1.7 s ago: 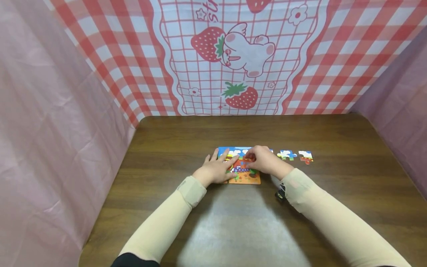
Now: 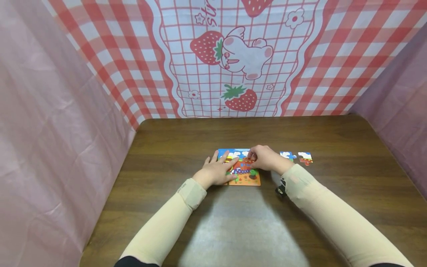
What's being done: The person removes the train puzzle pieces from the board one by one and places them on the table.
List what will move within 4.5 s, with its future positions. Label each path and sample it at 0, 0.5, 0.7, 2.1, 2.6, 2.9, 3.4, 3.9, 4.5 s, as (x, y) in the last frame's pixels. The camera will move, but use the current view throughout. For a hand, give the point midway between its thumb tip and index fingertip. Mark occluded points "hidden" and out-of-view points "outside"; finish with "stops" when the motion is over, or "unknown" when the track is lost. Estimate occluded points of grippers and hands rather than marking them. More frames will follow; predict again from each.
red and green train carriage puzzle piece: (249, 167) (249, 167) (249, 166) (257, 162) (267, 160) (274, 160) (285, 163) (297, 168) (308, 172)
right hand: (253, 163) (253, 164) (253, 163) (265, 157) (275, 155) (282, 155) (292, 158) (304, 162) (314, 167)

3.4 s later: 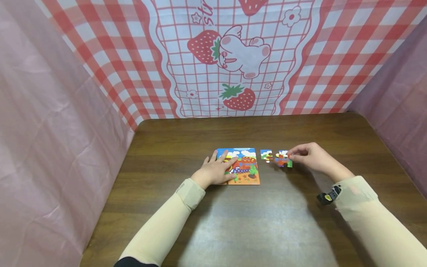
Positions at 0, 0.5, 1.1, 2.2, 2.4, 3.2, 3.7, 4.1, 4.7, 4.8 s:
red and green train carriage puzzle piece: (284, 162) (296, 166) (307, 171) (310, 172) stops
right hand: (291, 156) (303, 160) (313, 165) (316, 168) (315, 168) (315, 169) (314, 170) (312, 167) (299, 157) (294, 157)

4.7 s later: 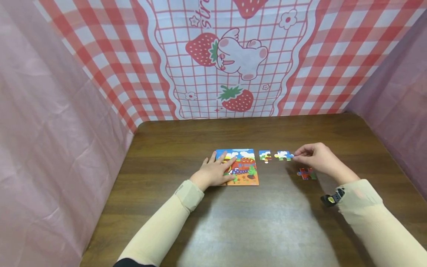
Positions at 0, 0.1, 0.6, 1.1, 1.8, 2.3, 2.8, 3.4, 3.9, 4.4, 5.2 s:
red train body puzzle piece with purple wheels: (236, 168) (236, 168) (236, 168) (236, 168) (236, 168) (236, 167) (236, 167) (239, 163) (252, 161) (263, 160) (277, 164)
right hand: (297, 158) (292, 158) (264, 160) (245, 161) (243, 165) (243, 162) (242, 160) (247, 157) (260, 155) (271, 155) (285, 160)

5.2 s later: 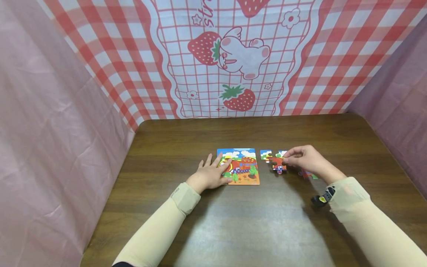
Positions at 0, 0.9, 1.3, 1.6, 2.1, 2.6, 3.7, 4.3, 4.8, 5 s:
red train body puzzle piece with purple wheels: (278, 164) (288, 170) stops
right hand: (286, 160) (294, 166) (296, 167) (294, 167) (292, 168) (292, 168) (285, 163) (258, 160) (236, 163) (232, 164)

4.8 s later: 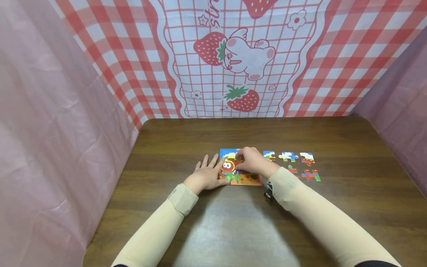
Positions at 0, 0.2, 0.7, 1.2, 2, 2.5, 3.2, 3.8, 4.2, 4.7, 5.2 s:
train face puzzle piece: (228, 166) (228, 166) (228, 166) (227, 166) (228, 165) (227, 165) (228, 164) (233, 161) (244, 160) (259, 163) (270, 169)
right hand: (239, 163) (235, 164) (235, 164) (234, 164) (234, 160) (234, 161) (234, 160) (240, 157) (252, 157) (267, 160) (277, 166)

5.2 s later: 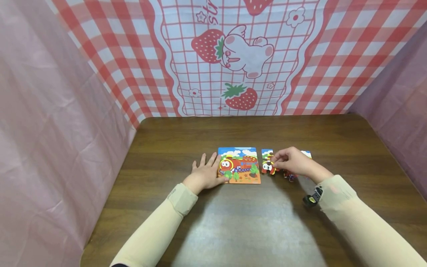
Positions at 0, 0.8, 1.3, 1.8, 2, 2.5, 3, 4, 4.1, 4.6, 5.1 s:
right hand: (275, 165) (277, 167) (276, 167) (276, 167) (276, 167) (259, 169) (248, 174) (247, 173) stops

